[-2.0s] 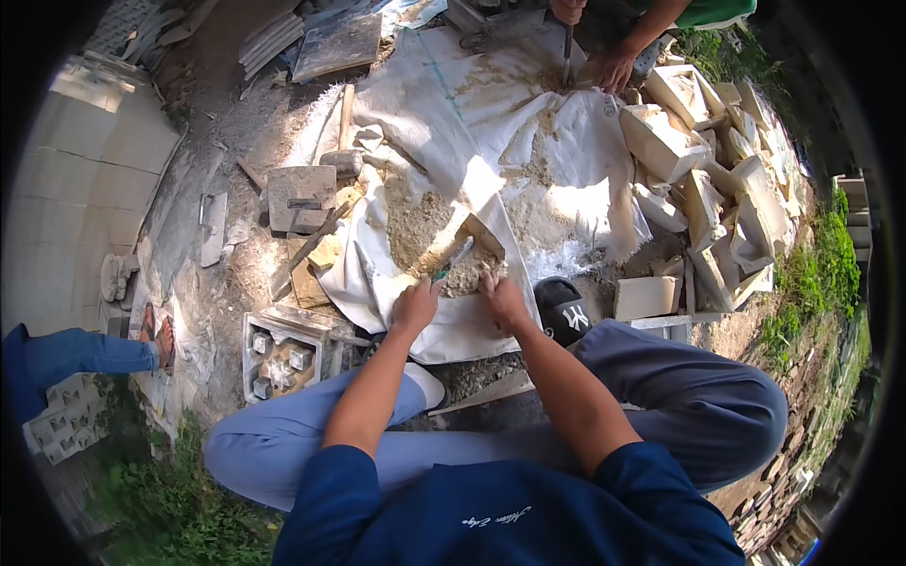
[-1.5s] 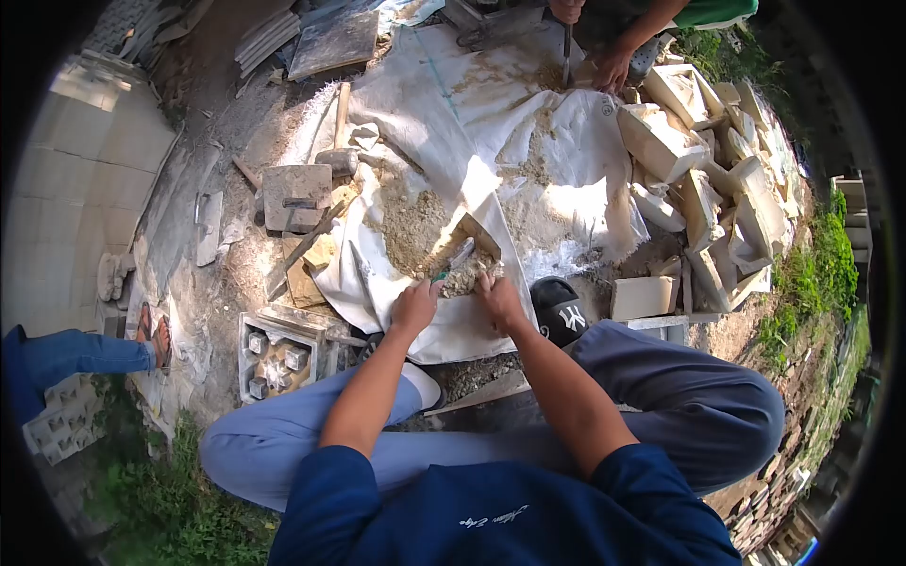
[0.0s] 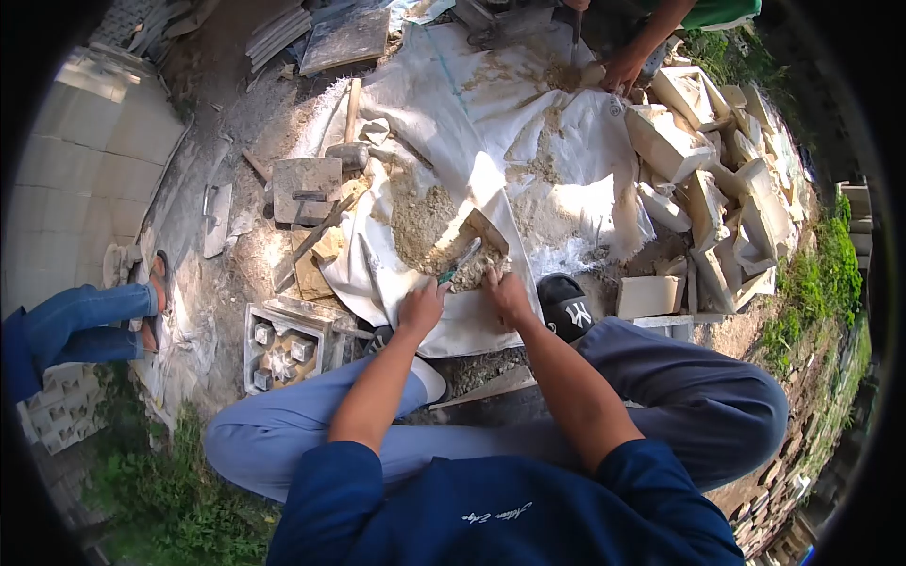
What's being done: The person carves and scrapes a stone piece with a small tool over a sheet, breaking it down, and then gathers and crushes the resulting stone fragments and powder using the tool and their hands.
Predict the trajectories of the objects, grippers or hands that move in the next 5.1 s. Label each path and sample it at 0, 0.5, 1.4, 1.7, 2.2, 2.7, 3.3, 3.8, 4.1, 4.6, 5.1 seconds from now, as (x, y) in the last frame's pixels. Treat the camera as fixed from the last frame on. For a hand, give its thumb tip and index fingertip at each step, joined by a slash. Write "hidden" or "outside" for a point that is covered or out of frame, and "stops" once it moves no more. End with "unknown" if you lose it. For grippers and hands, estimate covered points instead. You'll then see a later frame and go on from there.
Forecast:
small green-handled trowel: (459, 263) (447, 261) (423, 253) (425, 252) (429, 256) (440, 257) (449, 251) (456, 253) (448, 235) stops
wide metal trowel: (488, 233) (514, 252) (516, 262) (486, 265) (496, 214) (476, 219) stops
left hand: (446, 283)/(434, 287) (437, 281)/(431, 291) (417, 278)/(412, 293) (417, 278)/(413, 293) (422, 279)/(415, 293) (428, 283)/(420, 291) (442, 275)/(429, 272) (445, 274)/(433, 275) (443, 262)/(435, 267) (443, 261)/(433, 264) (442, 257)/(432, 258)
right hand: (488, 265)/(498, 288) (498, 279)/(497, 305) (490, 283)/(477, 308) (462, 282)/(449, 307) (493, 250)/(499, 277) (484, 255)/(497, 269) stops

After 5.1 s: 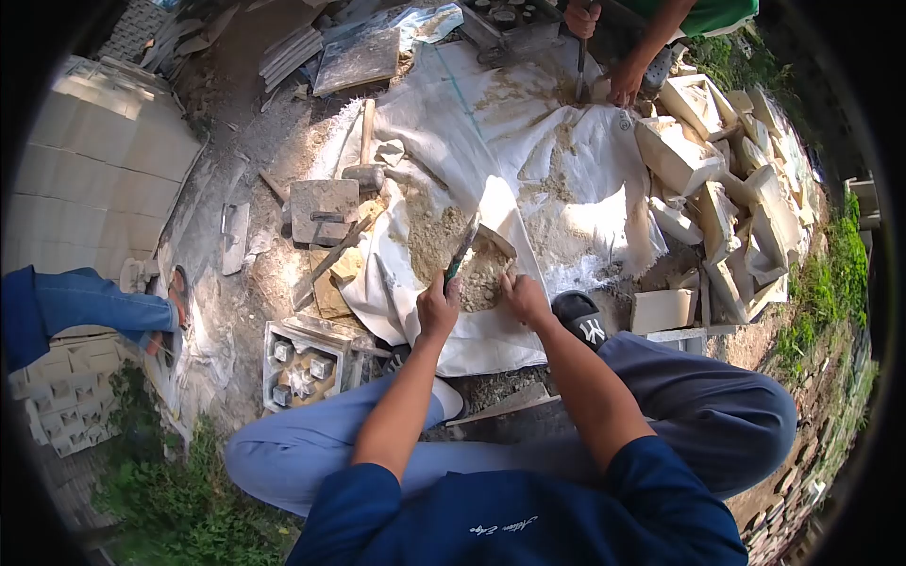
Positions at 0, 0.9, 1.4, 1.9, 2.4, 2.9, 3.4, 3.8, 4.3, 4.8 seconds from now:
small green-handled trowel: (462, 250) (473, 264) (473, 259) (460, 261) (424, 264) (423, 262) (415, 261) stops
wide metal trowel: (497, 242) (494, 238) (496, 240) (490, 242) (486, 237) (468, 204) (455, 205) (459, 234) (455, 218) (492, 239)
left hand: (459, 278)/(449, 279) (459, 291)/(449, 293) (460, 283)/(454, 293) (448, 288)/(444, 300) (419, 290)/(425, 303) stops
right hand: (502, 275)/(515, 293) (500, 271)/(515, 289) (502, 271)/(515, 293) (489, 278)/(496, 303) (489, 272)/(497, 295) (479, 225)/(498, 242) (475, 225)/(494, 234) (481, 253)/(502, 258) (476, 241)/(497, 251) (497, 274)/(512, 299)

